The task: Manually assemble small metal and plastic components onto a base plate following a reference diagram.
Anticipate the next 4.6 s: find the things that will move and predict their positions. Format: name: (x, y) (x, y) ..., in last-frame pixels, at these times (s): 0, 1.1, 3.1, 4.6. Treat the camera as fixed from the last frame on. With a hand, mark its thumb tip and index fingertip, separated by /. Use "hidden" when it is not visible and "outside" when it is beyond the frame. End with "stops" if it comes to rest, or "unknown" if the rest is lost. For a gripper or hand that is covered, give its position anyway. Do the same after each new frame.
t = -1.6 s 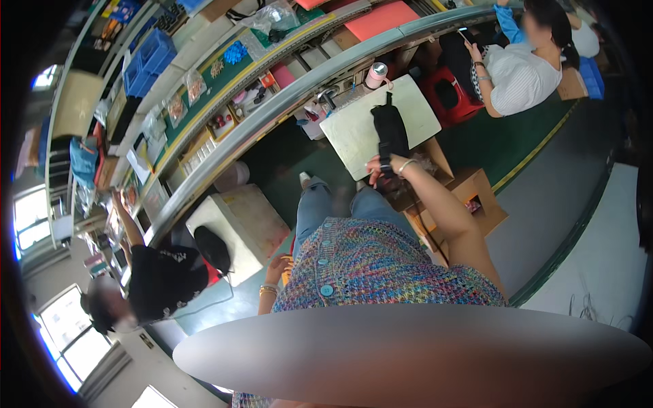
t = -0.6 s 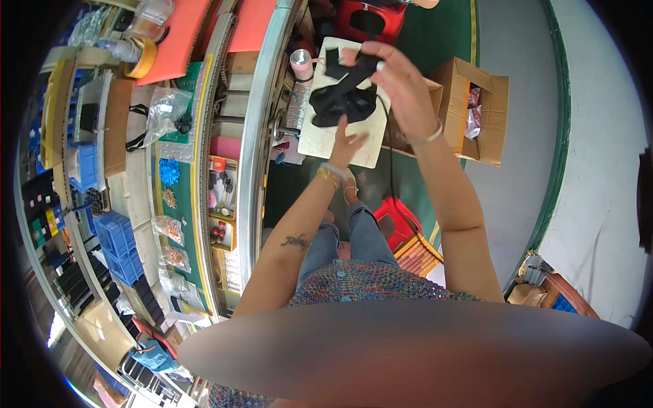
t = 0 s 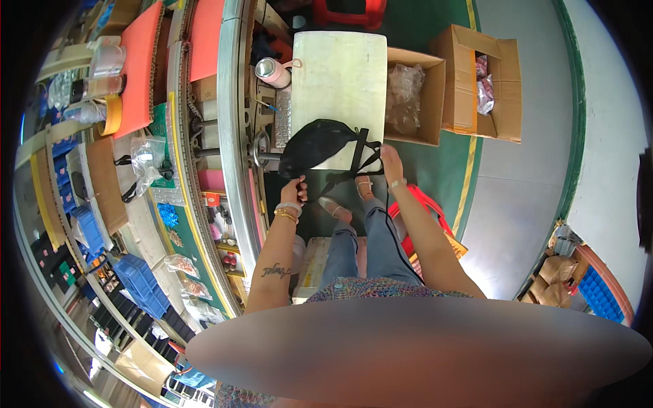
black waist bag: (316, 145) (330, 117) (330, 117) hidden
grey-green base plate: hidden hidden (262, 338) (246, 307)
left hand: (298, 176)/(302, 178) (258, 292)/(240, 275) (268, 326)/(265, 338) (232, 326)/(228, 334)
right hand: (382, 151)/(381, 146) (434, 244)/(442, 232) (342, 170)/(345, 161) (189, 292)/(181, 291)

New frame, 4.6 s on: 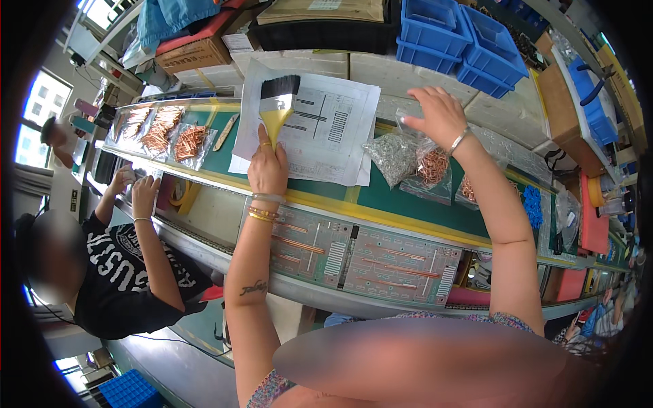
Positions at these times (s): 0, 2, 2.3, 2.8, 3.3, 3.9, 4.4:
printed reference diagram sheet: (316, 128) (531, 297) (516, 334) (365, 276) (379, 283) (396, 291) (408, 297)
yellow-handled brush: (276, 105) (261, 129) stops
left hand: (280, 146)/(260, 125) (514, 297)/(512, 261) (493, 322)/(496, 307) (319, 281)/(300, 258) (332, 288)/(328, 272) (366, 306)/(366, 274) (379, 308)/(375, 270)
right hand: (409, 118)/(413, 101) (609, 240)/(602, 224) (551, 324)/(548, 307) (484, 265)/(487, 261) (481, 221)/(479, 217) (490, 219)/(489, 214) (490, 221)/(489, 216)

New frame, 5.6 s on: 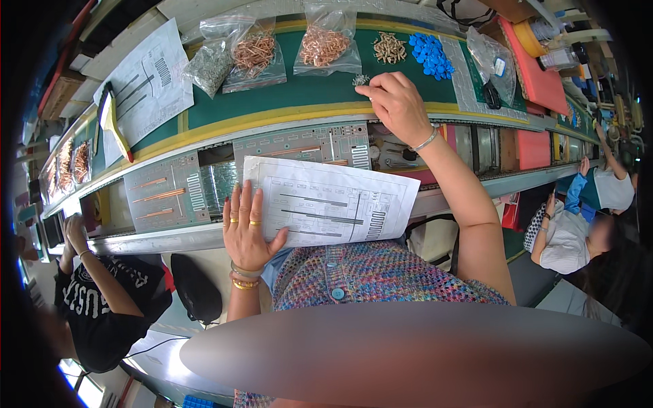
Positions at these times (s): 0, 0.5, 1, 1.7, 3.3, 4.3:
printed reference diagram sheet: (329, 204) (328, 203) (329, 202) (327, 201) (310, 198) (317, 195)
left hand: (290, 226)/(260, 188) (289, 226)/(260, 187) (289, 225)/(259, 187) (290, 225)/(259, 187) (309, 169)/(305, 156) (316, 187)/(304, 164)
right hand: (374, 100)/(362, 91) (366, 100)/(354, 90) (372, 100)/(361, 92) (361, 97)/(353, 88) (314, 152)/(315, 157) (330, 133)/(330, 131)

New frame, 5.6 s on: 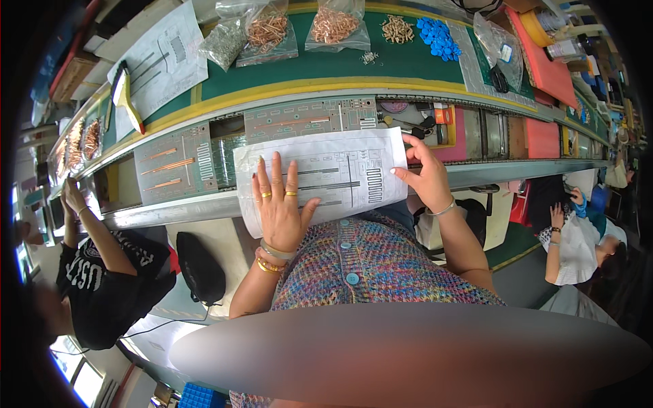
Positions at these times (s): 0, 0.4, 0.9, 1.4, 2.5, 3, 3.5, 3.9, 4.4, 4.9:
printed reference diagram sheet: (321, 178) (323, 174) (329, 176) (329, 176) (329, 176) (336, 179) (331, 192) (331, 191) (328, 179) (327, 201)
thin copper strip: hidden hidden hidden hidden (250, 64) (281, 120) (319, 186) (319, 183) (339, 174) hidden
left hand: (317, 197)/(294, 160) (261, 73)/(258, 57) (257, 36)/(254, 34) (264, 63)/(261, 53) (240, 69)/(239, 64) (319, 187)/(318, 182) (303, 194)/(302, 189) (305, 189)/(304, 183) (327, 185)/(329, 180) (334, 225)/(343, 191)
right hand: (395, 169)/(405, 140) (401, 166)/(418, 132) (327, 85)/(325, 69) (267, 13)/(271, 10) (276, 60)/(276, 55) (336, 118)/(333, 111) (328, 126)/(323, 122) (340, 135)/(328, 125) (351, 186)/(348, 176) (371, 151)/(367, 143)

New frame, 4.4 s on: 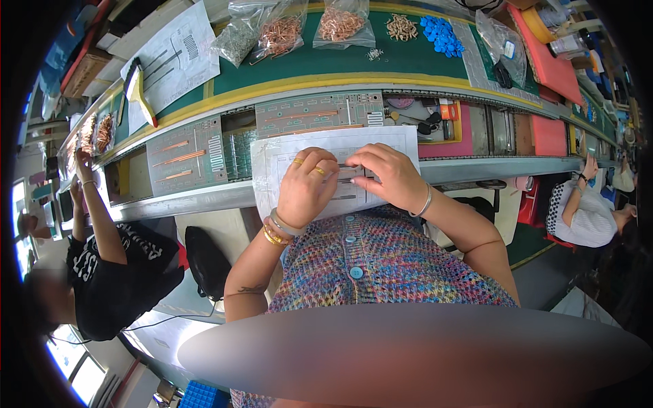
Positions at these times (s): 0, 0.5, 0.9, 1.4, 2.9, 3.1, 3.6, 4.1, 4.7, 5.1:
printed reference diagram sheet: (335, 171) (334, 195) (333, 205) (334, 208) (345, 161) stops
small copper clip: hidden hidden hidden hidden hidden hidden hidden (350, 67) (361, 100) (359, 89)
left hand: (333, 177)/(335, 172) (341, 219)/(349, 185) (336, 226)/(345, 196) (326, 190)/(329, 170) (332, 48)/(332, 43) (334, 41)/(333, 35) (323, 44)/(323, 39) (322, 46)/(320, 42) (335, 96)/(337, 93) (348, 91)/(348, 87)
right hand: (357, 178)/(355, 168) (377, 144)/(372, 136) (342, 147)/(335, 142) (342, 151)/(333, 146) (346, 33)/(346, 24) (348, 25)/(348, 20) (340, 42)/(343, 38) (358, 71)/(362, 68) (369, 105)/(371, 100) (365, 95)/(370, 90)

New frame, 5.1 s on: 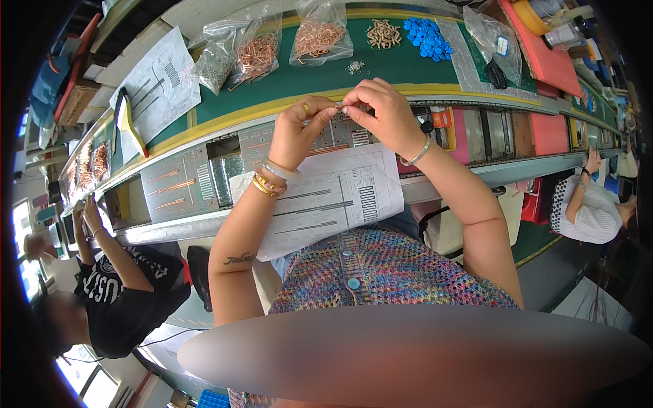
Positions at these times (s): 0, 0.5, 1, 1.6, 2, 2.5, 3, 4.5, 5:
printed reference diagram sheet: (318, 200) (318, 200) (318, 200) (318, 200) (318, 200) (320, 190) (293, 216) (268, 214) (267, 213)
left hand: (331, 108)/(331, 104) (303, 59)/(303, 58) (322, 105)/(322, 102) (323, 109)/(323, 105) (334, 128)/(339, 113) (362, 203)/(362, 152) (329, 246)/(336, 221) (296, 212)/(279, 190) (295, 213)/(280, 190)
right hand: (348, 111)/(353, 106) (355, 116)/(357, 112) (357, 115)/(358, 112) (354, 114)/(356, 109) (370, 105)/(370, 100) (375, 44)/(372, 40) (379, 43)/(375, 37) (367, 164)/(365, 157) (361, 167)/(365, 161)

